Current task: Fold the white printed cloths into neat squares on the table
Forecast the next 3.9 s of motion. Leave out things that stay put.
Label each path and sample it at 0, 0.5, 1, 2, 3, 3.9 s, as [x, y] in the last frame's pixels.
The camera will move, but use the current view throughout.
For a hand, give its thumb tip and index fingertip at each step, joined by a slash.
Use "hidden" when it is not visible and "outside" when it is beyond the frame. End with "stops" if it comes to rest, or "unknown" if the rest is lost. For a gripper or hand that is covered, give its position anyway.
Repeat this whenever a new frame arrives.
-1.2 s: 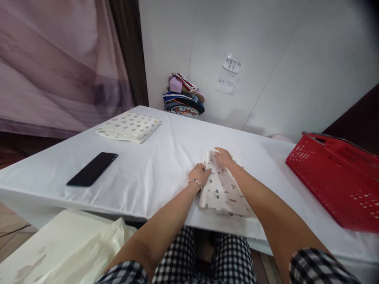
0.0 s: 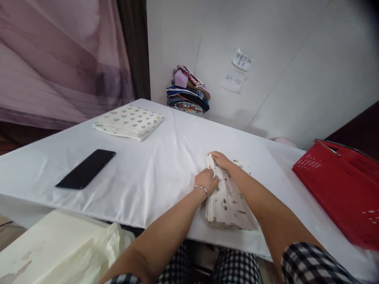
folded white cloth with small multicolored prints: [231, 194] [231, 192] [230, 190] [230, 173] [238, 174] [238, 174]
left hand: [216, 176]/[213, 176] [215, 174]/[213, 176] [213, 172]/[212, 177] [216, 178]/[215, 180] [207, 168]/[216, 165] [214, 185]/[216, 183]
right hand: [213, 156]/[208, 154] [216, 161]/[215, 155] [214, 170]/[209, 163] [243, 163]/[242, 154] [242, 205]/[234, 192] [249, 195]/[244, 190]

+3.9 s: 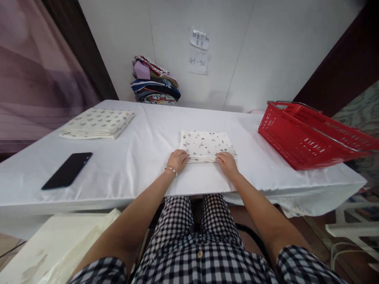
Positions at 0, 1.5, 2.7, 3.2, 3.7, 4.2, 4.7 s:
left hand: [188, 158]/[190, 157] [199, 160]/[204, 157] [199, 158]/[201, 157] stops
right hand: [218, 158]/[214, 156] [216, 159]/[212, 158] [238, 152]/[238, 158] [234, 150]/[237, 155] [231, 157]/[236, 160] [230, 155]/[235, 157] [229, 156]/[232, 161]

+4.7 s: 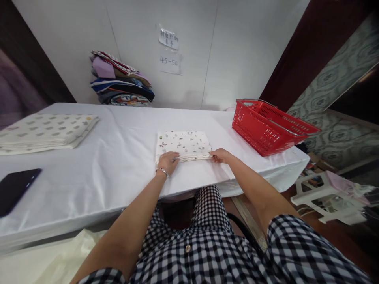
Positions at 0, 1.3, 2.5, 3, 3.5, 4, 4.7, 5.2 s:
left hand: [178, 159]/[179, 157] [165, 159]/[163, 159] [190, 153]/[188, 157] [179, 158]/[181, 158] [170, 159]/[169, 159] [179, 154]/[176, 149] [177, 156]/[175, 151] [155, 155]/[157, 153]
right hand: [207, 153]/[210, 156] [210, 154]/[212, 155] [209, 153]/[212, 154] [210, 153]/[211, 154] [210, 153]/[212, 155] [210, 154]/[211, 156] [184, 157]/[185, 149] [186, 157]/[186, 150]

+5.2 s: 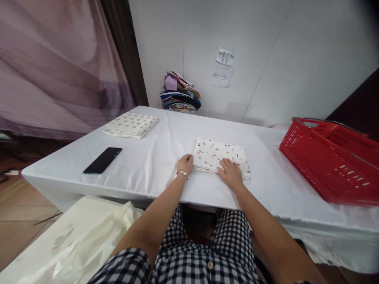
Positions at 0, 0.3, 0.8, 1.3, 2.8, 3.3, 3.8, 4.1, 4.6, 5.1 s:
folded white cloth with small multicolored prints: [220, 157] [221, 157] [220, 157] [221, 157] [218, 156] [216, 157] [212, 158] [212, 157] stops
left hand: [192, 157]/[193, 157] [194, 160]/[194, 158] [190, 161]/[192, 160] [194, 166]/[194, 160] [195, 163]/[196, 159] [195, 157]/[191, 153] [193, 149]/[186, 144] [200, 157]/[192, 146] [191, 157]/[188, 150] [198, 173]/[199, 170]
right hand: [219, 168]/[220, 161] [219, 168]/[220, 161] [220, 168]/[220, 161] [220, 168]/[220, 161] [243, 168]/[247, 162] [236, 170]/[245, 162] [230, 180]/[234, 170] [241, 162]/[241, 159] [234, 174]/[231, 169] [228, 177]/[225, 172]

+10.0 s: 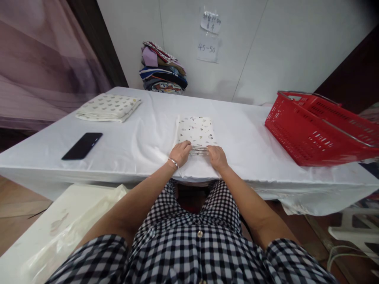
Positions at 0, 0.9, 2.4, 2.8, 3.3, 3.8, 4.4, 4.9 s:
left hand: [188, 150]/[192, 149] [193, 151]/[193, 152] [192, 151]/[194, 152] [192, 151]/[193, 153] [192, 152]/[193, 153] [194, 155]/[196, 153] [191, 154]/[196, 152] [187, 154]/[194, 152]

